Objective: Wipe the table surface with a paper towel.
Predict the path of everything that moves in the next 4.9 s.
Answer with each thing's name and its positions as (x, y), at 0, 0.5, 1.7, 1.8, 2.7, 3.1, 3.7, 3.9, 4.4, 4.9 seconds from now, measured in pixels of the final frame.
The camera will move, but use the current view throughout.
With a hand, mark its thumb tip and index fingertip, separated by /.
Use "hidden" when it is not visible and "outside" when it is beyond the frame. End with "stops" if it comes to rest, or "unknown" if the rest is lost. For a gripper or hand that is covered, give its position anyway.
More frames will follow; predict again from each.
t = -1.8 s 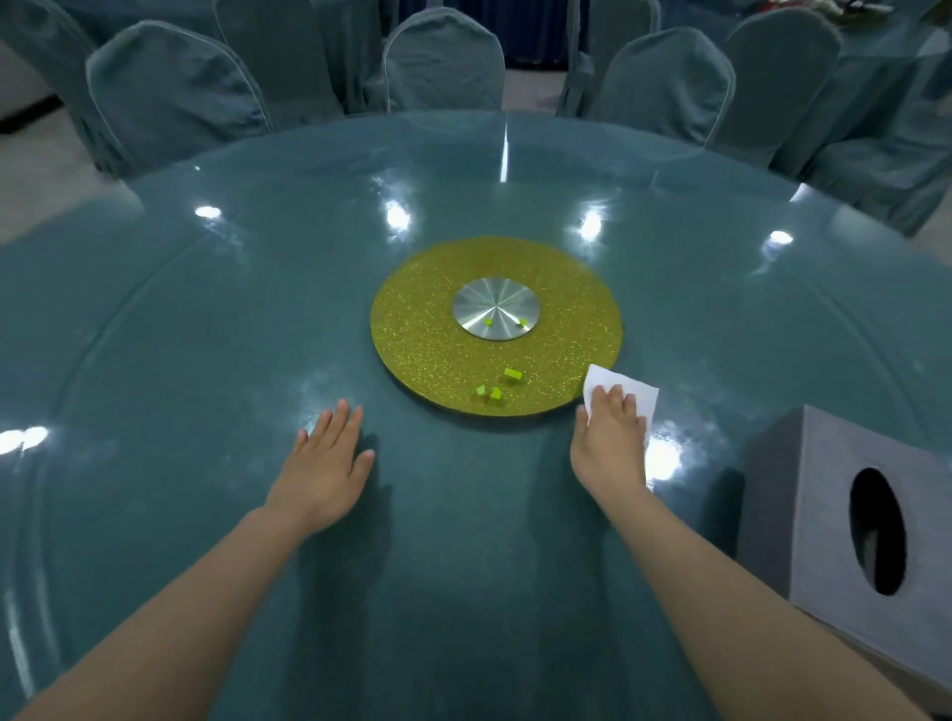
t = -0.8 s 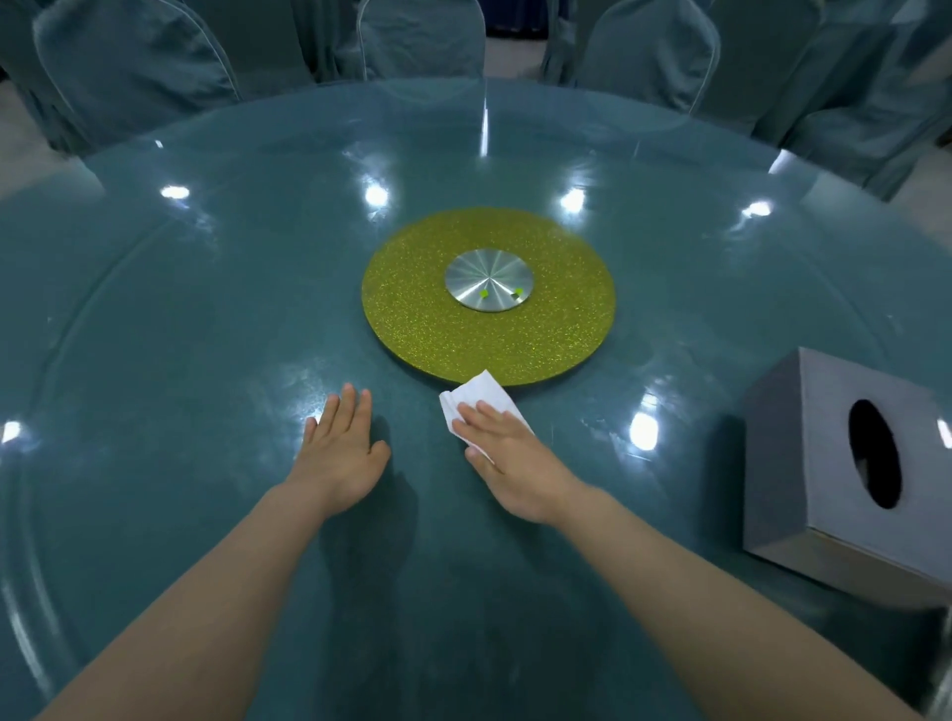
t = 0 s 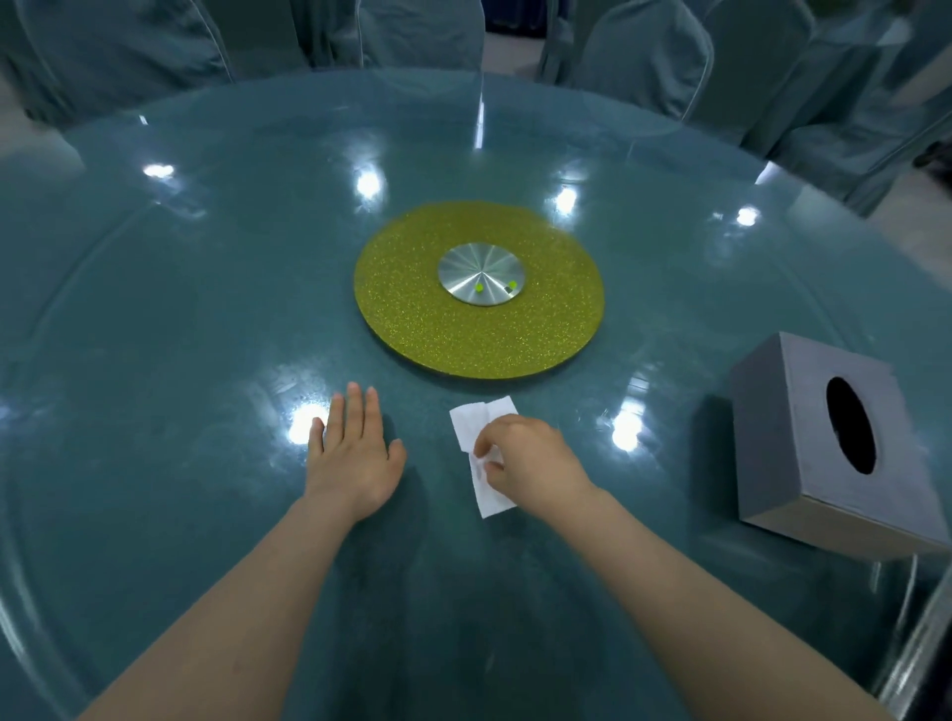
white paper towel: (486, 450) (486, 452) (516, 275) (493, 269) (482, 401) (507, 420) outside outside outside outside
left hand: (391, 434)/(364, 384) (388, 433)/(350, 378) (332, 334)/(317, 289) (328, 333)/(314, 286) (313, 464)/(293, 403) (228, 567)/(221, 472) outside/(512, 654) outside outside outside
right hand: (493, 455)/(473, 444) (502, 463)/(476, 442) (514, 276)/(521, 263) (493, 275)/(496, 256) (486, 428)/(490, 421) (534, 442)/(516, 441) outside outside outside outside

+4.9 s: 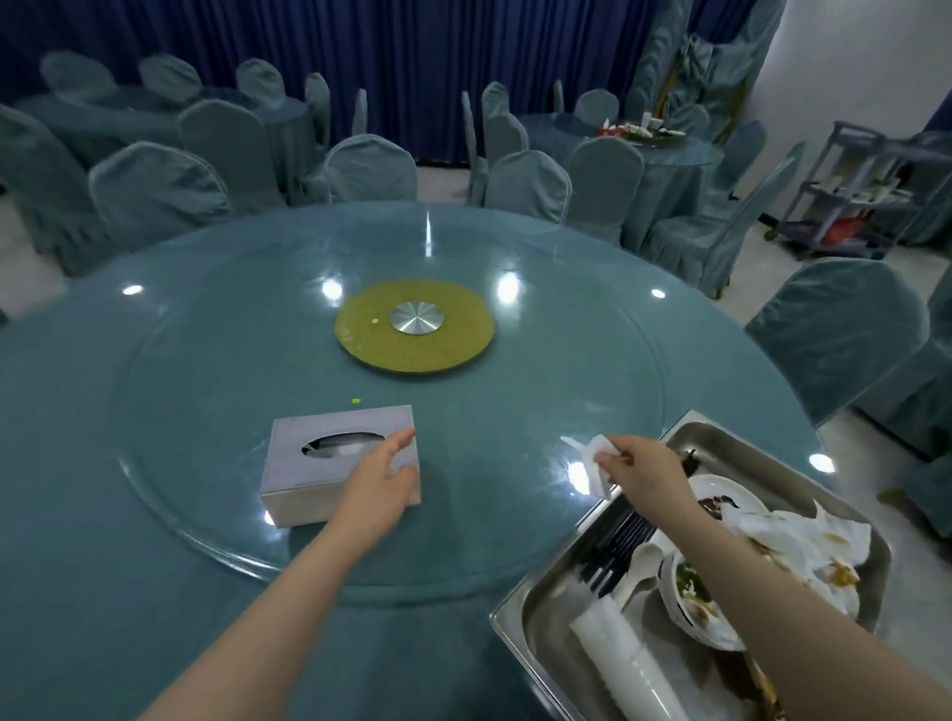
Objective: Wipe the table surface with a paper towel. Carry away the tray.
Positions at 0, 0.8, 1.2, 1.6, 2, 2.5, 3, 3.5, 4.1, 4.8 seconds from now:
white paper towel: (598, 464) (350, 382) (342, 370) (373, 320) (377, 330) (436, 397) (549, 436) (771, 541) (744, 588) (730, 588)
left hand: (408, 464)/(413, 426) (286, 366)/(286, 343) (302, 350)/(303, 330) (312, 341)/(313, 317) (306, 341)/(306, 314) (323, 346)/(323, 314) (389, 381)/(391, 338) (565, 466)/(570, 425) (626, 522)/(631, 495) (596, 525)/(613, 484)
right hand: (599, 456)/(594, 464) (352, 374)/(351, 376) (343, 364)/(338, 367) (375, 310)/(372, 294) (381, 323)/(376, 328) (445, 388)/(442, 394) (544, 433)/(555, 439) (784, 547)/(768, 542) (785, 572)/(784, 567) (835, 704)/(868, 684)

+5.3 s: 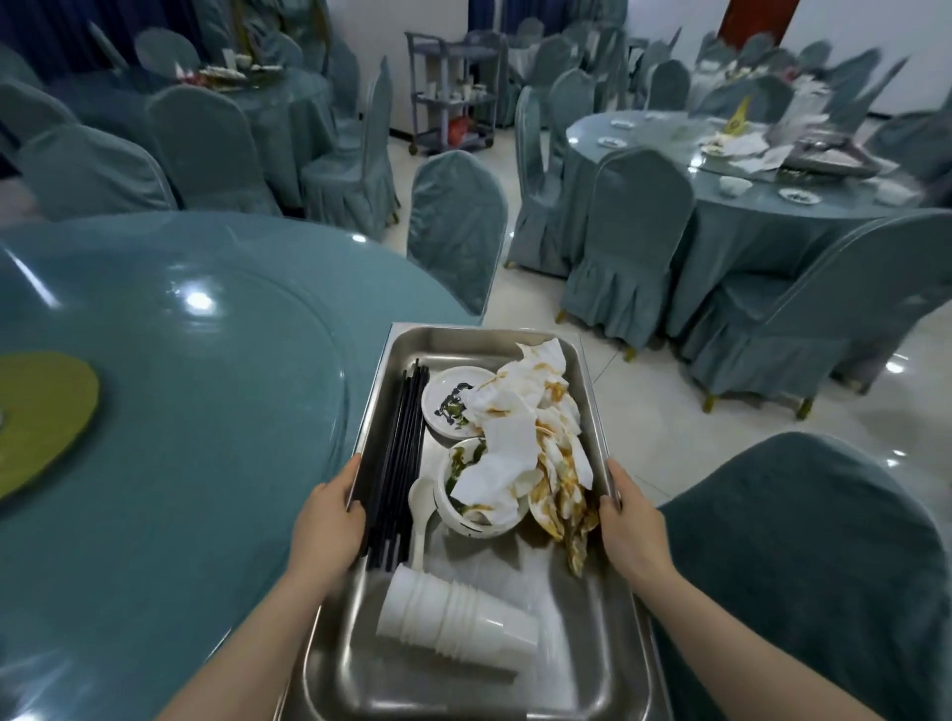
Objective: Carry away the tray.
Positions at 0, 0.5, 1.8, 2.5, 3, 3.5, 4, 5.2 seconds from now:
white paper towel: (498, 461) (732, 406) outside (941, 219) (767, 138) (607, 98) (515, 76) (460, 45)
steel tray with dirty dishes: (480, 520) (723, 473) outside (933, 260) (764, 170) (608, 128) (517, 101) (456, 58)
left hand: (351, 502)/(356, 448) (565, 454)/(569, 389) outside (835, 244)/(830, 216) (710, 168)/(698, 145) (563, 123)/(553, 106) (481, 101)/(472, 88) (431, 53)/(429, 46)
right hand: (605, 490)/(605, 451) (860, 437)/(838, 395) outside outside (798, 152)/(787, 136) (636, 114)/(629, 101) (540, 87)/(535, 78) (481, 54)/(479, 49)

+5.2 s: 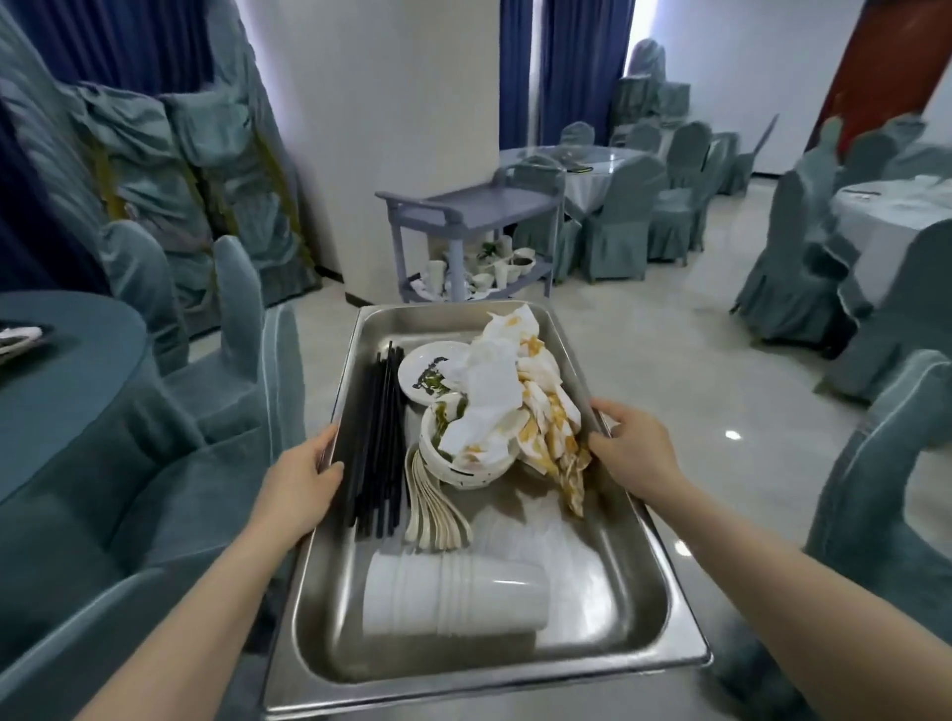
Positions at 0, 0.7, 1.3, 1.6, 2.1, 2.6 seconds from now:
white paper towel: (483, 409) (535, 218) (529, 174) (521, 174) (506, 185) (500, 190)
steel tray with dirty dishes: (469, 483) (528, 249) (524, 195) (519, 190) (502, 198) (495, 200)
left hand: (339, 459)/(337, 414) (470, 239)/(469, 223) (486, 184)/(486, 175) (486, 182)/(484, 174) (471, 195)/(473, 186) (467, 197)/(466, 190)
right hand: (596, 436)/(578, 402) (584, 227)/(583, 213) (563, 181)/(563, 173) (551, 179)/(551, 172) (532, 190)/(532, 185) (526, 194)/(528, 190)

